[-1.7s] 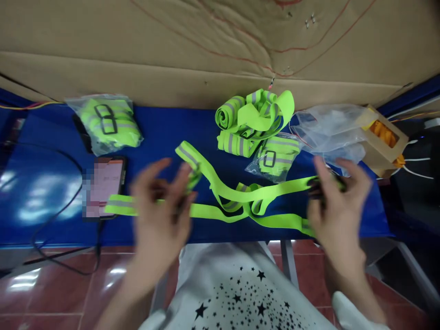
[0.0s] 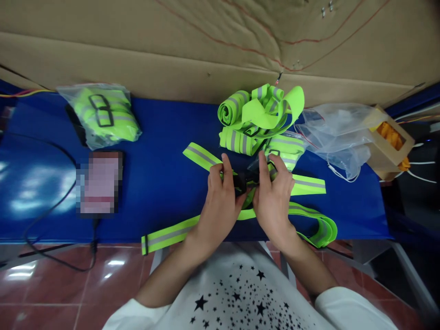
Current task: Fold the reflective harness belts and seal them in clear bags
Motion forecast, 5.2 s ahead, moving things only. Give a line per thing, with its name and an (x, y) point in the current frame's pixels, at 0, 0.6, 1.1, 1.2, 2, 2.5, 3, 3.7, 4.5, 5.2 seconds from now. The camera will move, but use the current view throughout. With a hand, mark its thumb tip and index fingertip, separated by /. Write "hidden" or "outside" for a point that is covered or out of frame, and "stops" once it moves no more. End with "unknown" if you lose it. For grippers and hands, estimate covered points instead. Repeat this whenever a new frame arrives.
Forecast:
neon green reflective harness belt: (246, 194) (245, 195) (240, 187) (246, 187) (246, 155) (234, 148) (237, 153) (244, 143) (242, 171) (240, 162)
left hand: (246, 188)/(230, 151) (248, 186)/(227, 152) (233, 182)/(232, 140) (231, 181)/(234, 135) (252, 131)/(248, 78) (242, 120)/(240, 119) (239, 163)/(251, 150) (243, 114)/(259, 121) (263, 163)/(267, 156) (262, 169)/(258, 159)
right hand: (266, 182)/(260, 151) (266, 181)/(261, 153) (246, 191)/(239, 162) (242, 195)/(247, 154) (258, 101)/(253, 74) (252, 102)/(254, 94) (270, 109)/(269, 123) (272, 91)/(246, 76) (243, 143)/(236, 119) (246, 143)/(236, 112)

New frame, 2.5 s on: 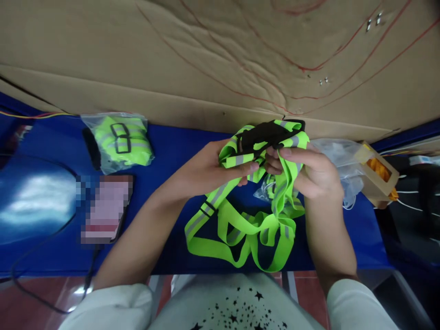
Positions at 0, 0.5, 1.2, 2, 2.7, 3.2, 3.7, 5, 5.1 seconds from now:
neon green reflective harness belt: (256, 191) (264, 201) (268, 192) (263, 212) (261, 204) (271, 198) (272, 197) (276, 192) (270, 183)
left hand: (265, 170)/(260, 165) (264, 210)/(273, 197) (271, 173)/(279, 173) (280, 204)/(280, 195) (280, 210)/(274, 199) (287, 225)/(290, 230) (277, 229)/(277, 241) (283, 224)/(278, 214) (283, 218)/(277, 209)
right hand: (272, 155)/(273, 148) (296, 176)/(290, 178) (295, 158)/(271, 140) (268, 192)/(260, 169) (269, 191)/(257, 160) (282, 176)/(299, 195) (278, 168)/(272, 175) (281, 160)/(266, 156) (260, 193)/(252, 163)

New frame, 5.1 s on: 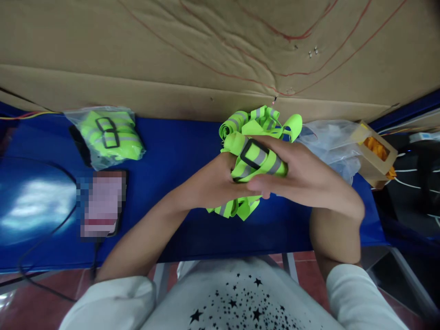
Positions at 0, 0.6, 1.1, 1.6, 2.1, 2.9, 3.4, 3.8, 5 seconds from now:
neon green reflective harness belt: (256, 163) (249, 167) (247, 170) (270, 154) (265, 152) (247, 150) (253, 154) (254, 147) (216, 196)
left hand: (271, 198)/(267, 190) (261, 190)/(273, 193) (269, 201)/(275, 186) (272, 216)/(275, 202) (262, 195)/(253, 188) (258, 190)/(261, 180) (265, 200)/(254, 203) (259, 181)/(250, 171) (228, 204)/(215, 182)
right hand: (244, 173)/(237, 145) (252, 130)/(244, 128) (239, 160)/(237, 129) (277, 125)/(271, 122) (279, 116)/(268, 113) (235, 164)/(234, 124) (251, 156)/(255, 150) (242, 161)/(254, 134) (234, 169)/(215, 198)

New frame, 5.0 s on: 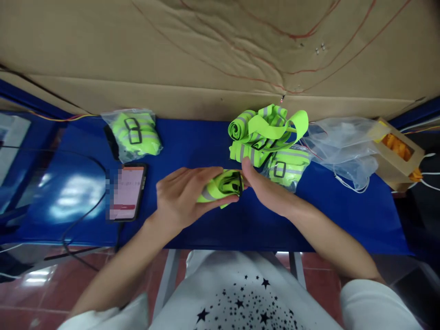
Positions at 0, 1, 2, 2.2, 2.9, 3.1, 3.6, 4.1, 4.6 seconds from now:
neon green reflective harness belt: (221, 186) (219, 205) (229, 223) (222, 226) (210, 227) (203, 225) (199, 227) (199, 221) (216, 192)
clear zip bag: hidden hidden (258, 187) (250, 187) (222, 188) (209, 189) (209, 192) (202, 191) (216, 157)
left hand: (233, 195)/(221, 172) (223, 203)/(213, 193) (233, 222)/(230, 205) (230, 228)/(226, 207) (215, 230)/(208, 207) (209, 227)/(196, 205) (205, 227)/(198, 207) (201, 219)/(182, 209) (219, 196)/(202, 172)
right hand: (238, 161)/(221, 189) (279, 180)/(271, 173) (253, 217)/(250, 215) (245, 213)/(239, 207) (229, 212)/(225, 211) (224, 213)/(217, 208) (226, 219)/(223, 221) (221, 228)/(215, 227) (218, 201)/(220, 179)

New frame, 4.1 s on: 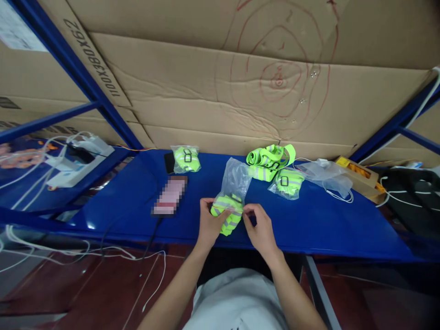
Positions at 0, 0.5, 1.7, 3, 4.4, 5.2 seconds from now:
neon green reflective harness belt: (228, 213) (244, 185) (243, 175) (246, 202) (246, 206) (247, 209)
clear zip bag: (234, 185) (247, 161) (229, 162) (245, 196) (246, 200) (246, 203)
left hand: (231, 208)/(215, 203) (248, 183)/(235, 173) (249, 179)/(250, 174) (247, 183)/(246, 181) (242, 173)/(248, 176) (247, 180)/(251, 179)
right hand: (246, 215)/(242, 213) (247, 187)/(245, 181) (250, 184)/(255, 178) (259, 182)/(256, 184) (263, 181)/(265, 186) (261, 182)/(262, 184)

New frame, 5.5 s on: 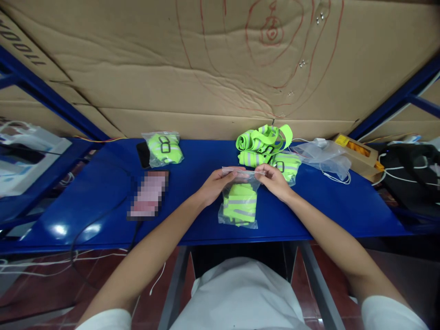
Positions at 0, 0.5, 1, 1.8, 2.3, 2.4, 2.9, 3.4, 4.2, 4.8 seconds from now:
neon green reflective harness belt: (241, 204) (243, 209) (244, 211) (244, 211) (245, 214) (245, 213) (233, 187) (199, 151) stops
clear zip bag: (239, 198) (242, 202) (243, 205) (243, 208) (244, 210) (244, 210) (235, 181) (199, 149) stops
neon green reflective harness belt: (258, 145) (258, 145) (258, 145) (258, 145) (258, 145) (258, 145) (258, 145) (258, 145) (239, 170) (238, 206)
left hand: (240, 173)/(245, 171) (244, 178)/(249, 174) (246, 180)/(249, 173) (244, 180)/(247, 180) (245, 181)/(248, 184) (244, 180)/(246, 183) (233, 179)/(226, 152) (233, 169)/(236, 162) (232, 166)/(225, 150) (225, 161)/(223, 159)
right hand: (254, 174)/(256, 175) (252, 179)/(254, 179) (251, 182)/(251, 181) (249, 182)/(249, 182) (249, 184)/(250, 184) (248, 185)/(249, 184) (267, 162)/(262, 165) (257, 167)/(252, 163) (257, 190)/(243, 180) (248, 180)/(239, 164)

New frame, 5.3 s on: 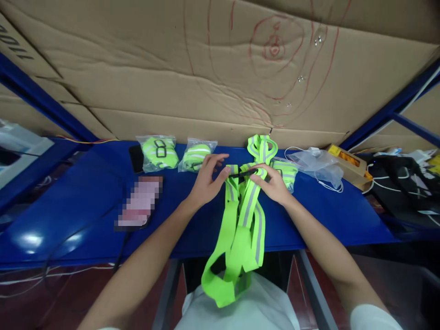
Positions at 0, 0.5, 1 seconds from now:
left hand: (231, 168)/(231, 158) (239, 190)/(240, 180) (239, 186)/(238, 189)
right hand: (250, 177)/(250, 172) (256, 185)/(245, 174) (247, 180)/(243, 180)

